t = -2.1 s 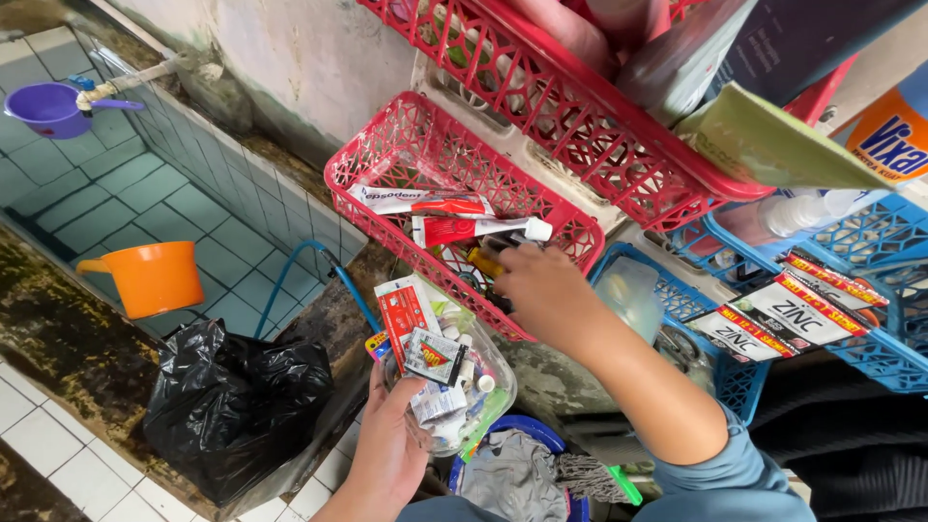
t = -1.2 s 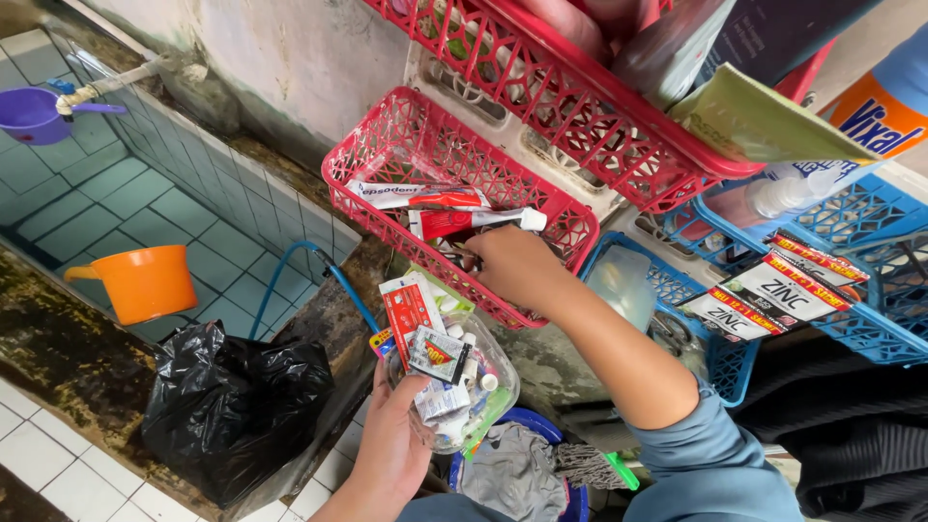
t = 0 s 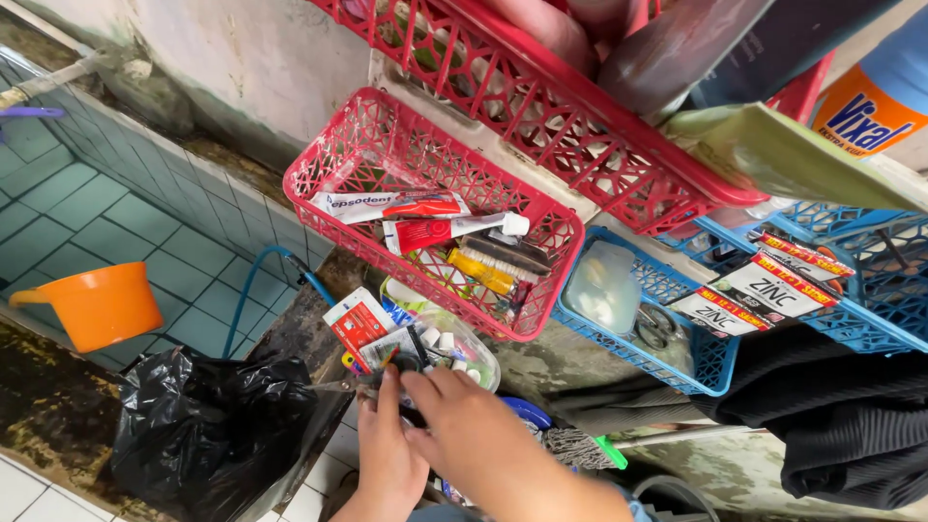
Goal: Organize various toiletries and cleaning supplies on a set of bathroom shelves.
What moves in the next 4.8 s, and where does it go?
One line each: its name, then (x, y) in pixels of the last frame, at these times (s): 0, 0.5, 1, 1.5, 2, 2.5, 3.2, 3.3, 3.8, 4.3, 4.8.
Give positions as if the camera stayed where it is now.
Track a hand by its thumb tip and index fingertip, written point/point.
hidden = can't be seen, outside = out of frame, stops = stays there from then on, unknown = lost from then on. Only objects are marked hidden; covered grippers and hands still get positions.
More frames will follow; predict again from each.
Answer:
clear plastic tub of wrappers and caps: (439, 352) (459, 393) (479, 411) (507, 433) outside outside outside outside outside outside outside
black-handled scissors: (371, 389) (406, 400) (430, 404) (452, 416) outside outside outside outside outside outside outside
small dark green cap: hidden hidden hidden (536, 278) outside outside hidden hidden hidden hidden hidden
left hand: (387, 379)/(395, 369) (416, 386)/(421, 367) (440, 397)/(443, 371) (467, 412)/(471, 386) outside outside outside outside outside outside outside
right hand: (420, 437)/(416, 374) (510, 305)/(495, 297) (496, 305)/(492, 304) (524, 291)/(537, 267) outside outside outside outside outside outside outside

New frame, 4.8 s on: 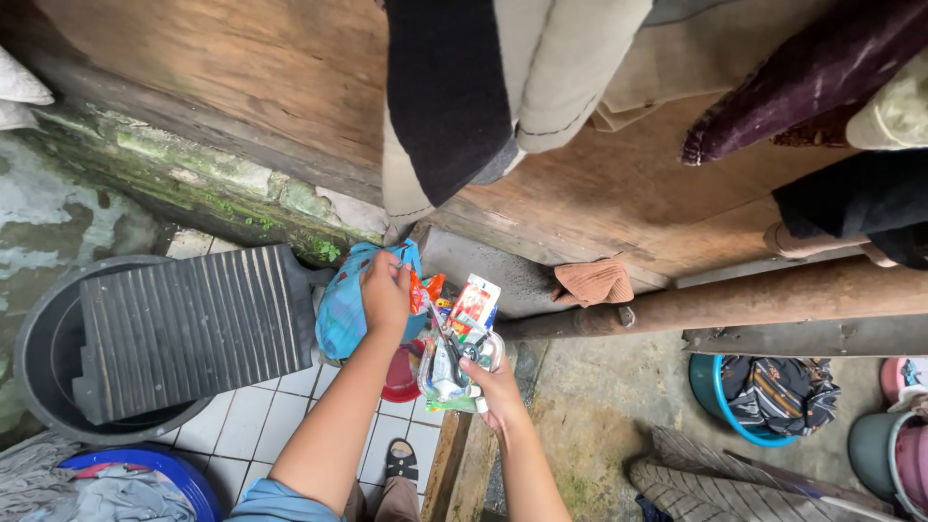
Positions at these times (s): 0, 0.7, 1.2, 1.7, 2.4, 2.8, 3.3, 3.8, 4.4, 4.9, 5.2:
clear plastic tub of wrappers and caps: (458, 360) (460, 362) (431, 352) (379, 326) hidden hidden hidden hidden hidden hidden hidden
black-handled scissors: (451, 344) (450, 352) (410, 346) (367, 336) hidden hidden hidden hidden hidden hidden hidden
blue plastic bag: (355, 304) (364, 326) (373, 315) (365, 322) (402, 357) (261, 499) hidden hidden hidden hidden hidden
left hand: (406, 265)/(397, 262) (371, 278)/(382, 282) (387, 380)/(388, 380) (379, 382)/(388, 379) (404, 296)/(404, 296) outside unknown
right hand: (460, 362)/(468, 333) (459, 367)/(463, 335) (432, 350)/(426, 323) (377, 365)/(397, 319) (435, 310)/(439, 309) outside unknown

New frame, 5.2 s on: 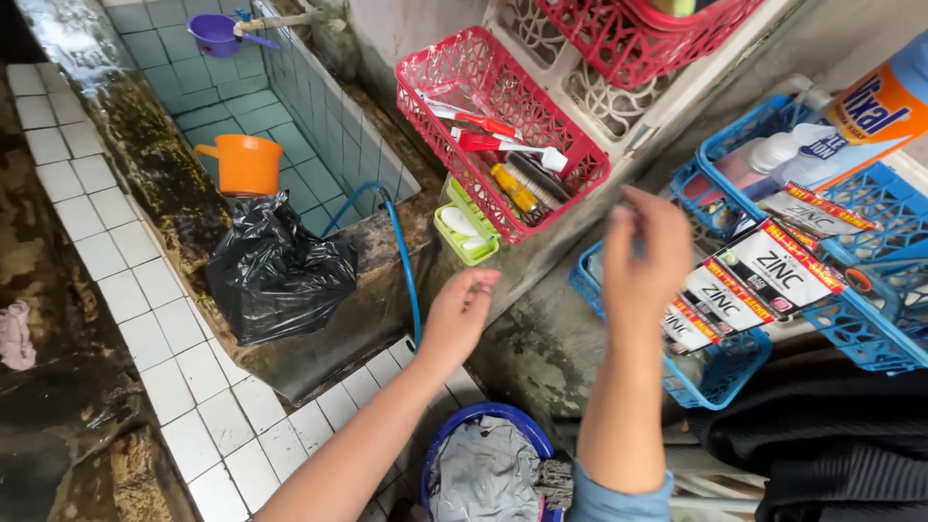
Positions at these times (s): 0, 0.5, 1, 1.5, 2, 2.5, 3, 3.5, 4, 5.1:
strip of Zinc shampoo sachets: (761, 276) (761, 276) (805, 298) (837, 303) (924, 245) (841, 287) (809, 92) stops
small dark brown bottle: hidden hidden hidden (866, 308) (868, 313) outside (885, 31) hidden hidden hidden
green Acne Expert tube: (696, 42) (696, 42) (696, 42) (696, 42) (696, 42) (696, 42) (696, 42) (696, 42) (783, 2) outside
dark navy tube: hidden hidden hidden hidden (779, 1) (779, 1) (779, 1) (756, 14) outside outside
left hand: (487, 293)/(495, 277) (565, 331)/(578, 323) (739, 326)/(737, 309) (752, 329)/(762, 306) (858, 232)/(864, 206) (754, 309)/(763, 269) (680, 117)/(712, 76) outside outside outside
right hand: (621, 210)/(627, 196) (853, 318)/(860, 311) outside (866, 319)/(868, 294) (844, 337)/(855, 317) outside (840, 63)/(915, 0) outside outside outside

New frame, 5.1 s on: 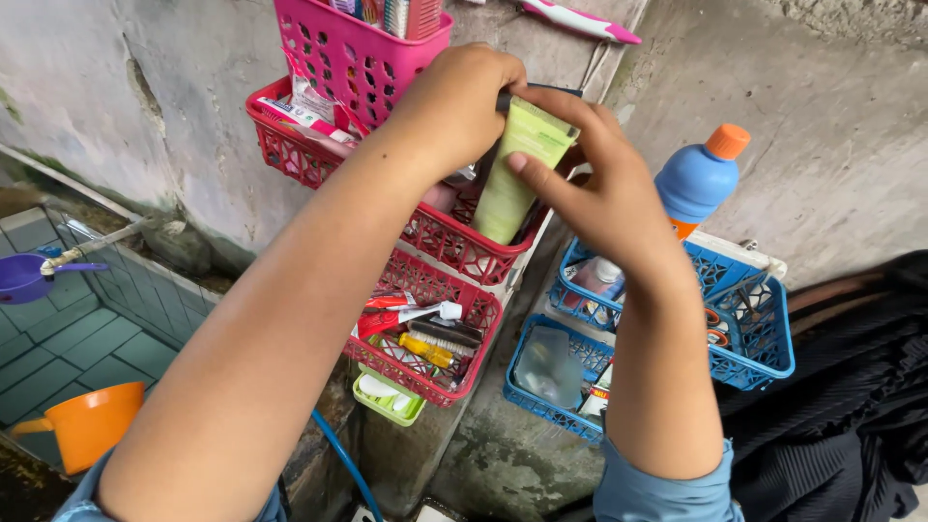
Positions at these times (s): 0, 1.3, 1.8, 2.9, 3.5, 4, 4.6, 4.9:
green Acne Expert tube: (519, 171) (493, 163) (506, 120) (506, 120) (535, 173) (497, 158) stops
grey face wash tube: hidden (521, 200) (536, 150) (464, 153) (538, 182) stops
bright pink pump bottle: hidden hidden (178, 123) (413, 139) hidden hidden (449, 101) (449, 101)
dusty pink tube: (435, 194) (435, 194) (377, 128) (447, 122) (482, 111) (490, 75) (484, 102) (484, 102)
right hand: (514, 168)/(526, 100) (499, 123)/(490, 71) (390, 123)/(397, 96) (490, 149)/(485, 98) (601, 166)/(538, 133) (518, 145)/(518, 88) (651, 204)/(659, 183) (606, 270)/(624, 243)

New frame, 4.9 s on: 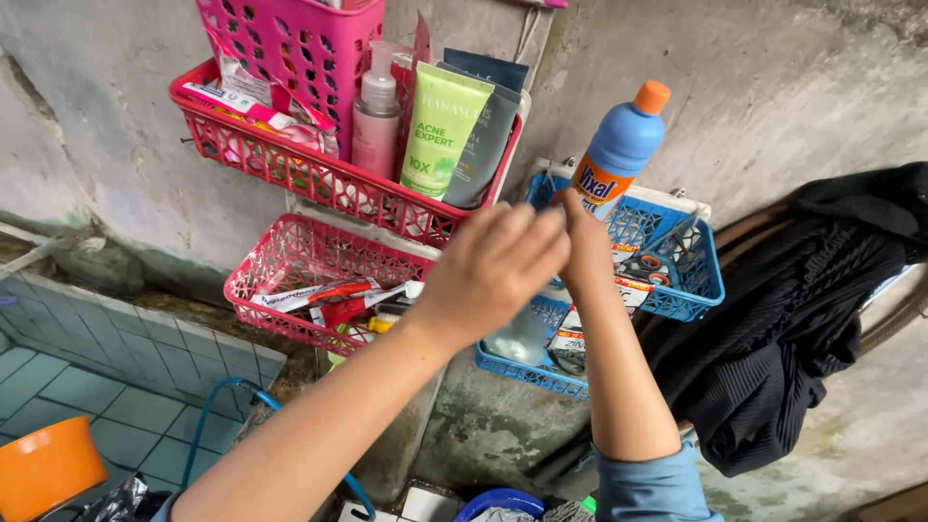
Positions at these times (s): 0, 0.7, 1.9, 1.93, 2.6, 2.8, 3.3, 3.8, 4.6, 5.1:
green Acne Expert tube: (439, 130) (429, 124) (427, 123) (425, 123) (411, 109) (421, 105) (422, 102) (427, 93) (288, 85) (288, 85)
grey face wash tube: (486, 145) (486, 145) (486, 145) (486, 145) (449, 111) (456, 113) (483, 80) (472, 101) stops
bright pink pump bottle: (376, 119) (376, 119) (376, 119) (376, 119) (376, 119) (376, 119) (376, 119) (376, 119) (262, 105) (202, 25)
pale pink pump bottle: (516, 217) (482, 158) (467, 163) (467, 163) (467, 163) (467, 163) (467, 163) (469, 155) (419, 152) (402, 132)
dusty pink tube: (418, 65) (418, 65) (425, 49) (423, 43) (408, 40) stops
left hand: (539, 258)/(558, 233) (424, 143)/(400, 117) (419, 142)/(396, 104) (414, 140)/(391, 103) (406, 131)/(380, 104) (406, 127)/(385, 97) (408, 114)/(388, 88) (408, 111)/(389, 91) (315, 70)/(325, 65) outside
right hand: (545, 224)/(558, 197) (473, 130)/(503, 53) (450, 27)/(455, 17) (457, 24)/(457, 14) (472, 93)/(487, 90) (480, 88)/(481, 70) (515, 77)/(502, 42) (486, 114)/(500, 71) (394, 139)/(435, 83) (359, 129)/(419, 68)

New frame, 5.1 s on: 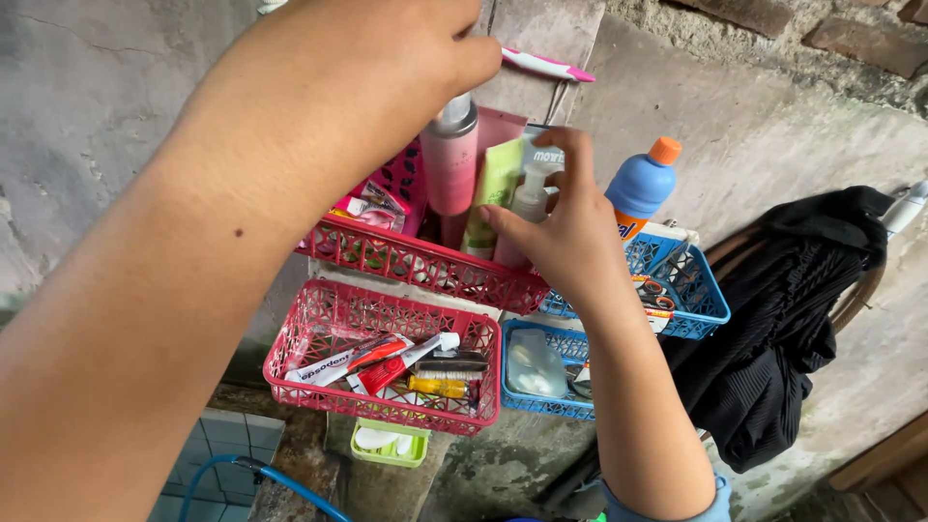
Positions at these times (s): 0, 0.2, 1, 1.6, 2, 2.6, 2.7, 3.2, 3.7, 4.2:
green Acne Expert tube: (494, 193) (494, 193) (400, 179) (486, 185) (487, 159) stops
bright pink pump bottle: (450, 157) (443, 192) (508, 209) stops
pale pink pump bottle: (523, 210) (515, 212) (551, 229) stops
pink toothbrush holder with brushes: (403, 174) (403, 174) (403, 174) (403, 174) (383, 137) (367, 126) stops
small flattened olive-green tube: hidden hidden hidden hidden hidden (384, 218) (386, 214) (385, 189) (337, 202) (341, 210)
crumpled pink and white wrapper: (370, 207) (370, 207) (370, 207) (370, 207) (354, 197) (331, 181) (326, 181) (321, 185) (300, 168) (302, 168)
left hand: (430, 100)/(452, 90) (429, 135)/(466, 119) (506, 182)/(525, 145) (477, 147)/(490, 111) (428, 155)/(434, 127) (297, 187)/(301, 182) (292, 193)/(296, 186) (302, 203)/(304, 199) (287, 170)/(278, 199) (290, 177)/(288, 183)
right hand: (485, 211)/(536, 153) (484, 213)/(503, 166) (575, 194)/(587, 156) (537, 205)/(541, 154) (466, 214)/(455, 181) (377, 229)/(397, 221) (392, 230)/(405, 217) (389, 206)/(391, 172) (356, 220)/(325, 191) (357, 222)/(320, 217)

